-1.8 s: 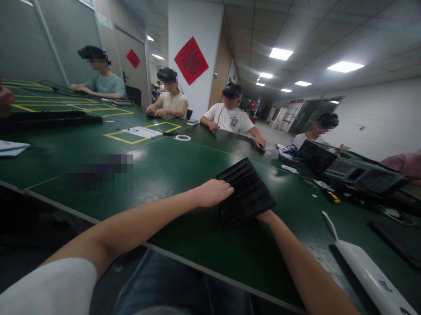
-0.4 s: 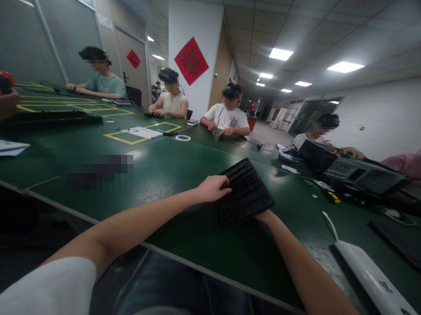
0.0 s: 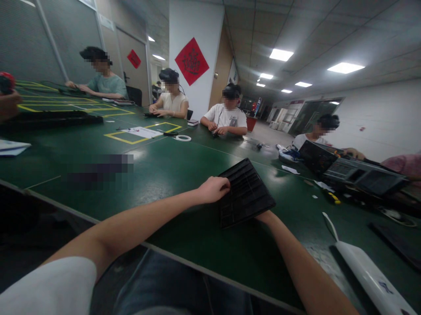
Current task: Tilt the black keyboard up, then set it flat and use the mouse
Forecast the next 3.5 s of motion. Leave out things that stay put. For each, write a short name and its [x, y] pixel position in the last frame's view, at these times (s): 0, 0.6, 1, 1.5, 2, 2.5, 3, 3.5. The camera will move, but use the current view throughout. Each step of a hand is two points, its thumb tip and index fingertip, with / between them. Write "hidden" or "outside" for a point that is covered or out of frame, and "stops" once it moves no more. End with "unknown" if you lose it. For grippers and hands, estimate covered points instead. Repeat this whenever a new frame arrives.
black keyboard-like grid panel: [245, 192] [242, 188] [236, 179] [203, 155] [185, 160] [233, 175] [239, 184] [236, 184]
small black mouse: hidden hidden hidden [279, 184] [279, 193] hidden hidden hidden
left hand: [227, 190]/[229, 190] [217, 172]/[217, 174] [232, 186]/[225, 176] [204, 160]/[194, 158] [191, 163]/[180, 160] [230, 178]/[225, 173] [233, 189]/[229, 179] [210, 168]/[213, 167]

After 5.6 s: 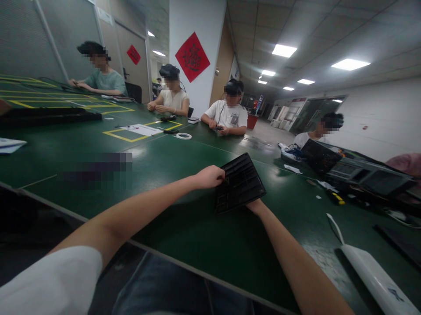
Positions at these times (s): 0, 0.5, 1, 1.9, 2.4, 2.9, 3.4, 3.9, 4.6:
black keyboard-like grid panel: [239, 184] [239, 183] [239, 184] [239, 184] [240, 184] [228, 166] [182, 159] [218, 169] [239, 177]
small black mouse: hidden hidden hidden hidden hidden [256, 183] [275, 190] [247, 185] hidden
left hand: [220, 181]/[222, 184] [225, 185]/[223, 188] [225, 181]/[225, 184] [222, 174]/[224, 174] [231, 192]/[229, 178] [222, 170]/[214, 171] [189, 163]/[178, 158] [216, 173]/[207, 169] [235, 183]/[229, 175]

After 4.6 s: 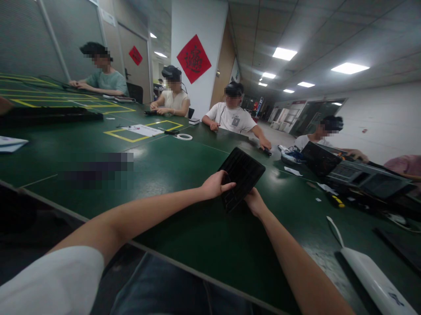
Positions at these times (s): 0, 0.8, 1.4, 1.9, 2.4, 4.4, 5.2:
black keyboard-like grid panel: [239, 179] [240, 187] stops
left hand: [235, 184]/[229, 176] [210, 168]/[212, 164] [225, 174]/[222, 175] [228, 183]/[226, 178] [228, 180]/[226, 177] [227, 185]/[227, 184] [222, 181]/[230, 179]
right hand: [235, 191]/[235, 184] [234, 193]/[234, 177] [235, 188]/[229, 176] [234, 189]/[228, 178] [234, 190]/[229, 178] stops

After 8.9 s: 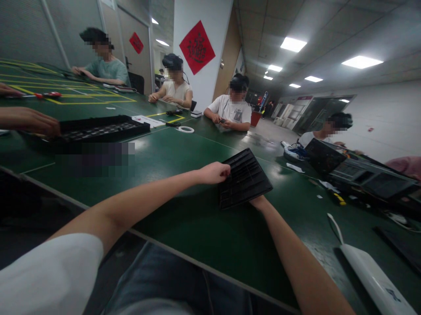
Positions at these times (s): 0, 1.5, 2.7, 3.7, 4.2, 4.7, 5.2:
black keyboard-like grid panel: [244, 179] [243, 180] [190, 155] [244, 180] stops
left hand: [223, 179]/[228, 179] [222, 168]/[224, 169] [197, 158]/[187, 157] [235, 185]/[231, 177] [222, 164]/[220, 166] [232, 176]/[227, 176] [232, 178]/[228, 177]
right hand: [237, 179]/[236, 171] [237, 181]/[232, 172] [270, 190]/[273, 186] [237, 183]/[235, 172] [236, 182]/[235, 174] unknown

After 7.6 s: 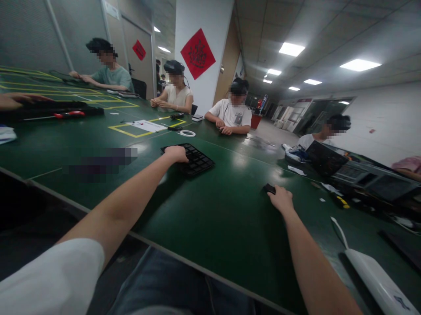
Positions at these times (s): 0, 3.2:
black keyboard-like grid panel: [189, 159] [247, 184]
left hand: [191, 163]/[185, 157] [231, 182]/[228, 185]

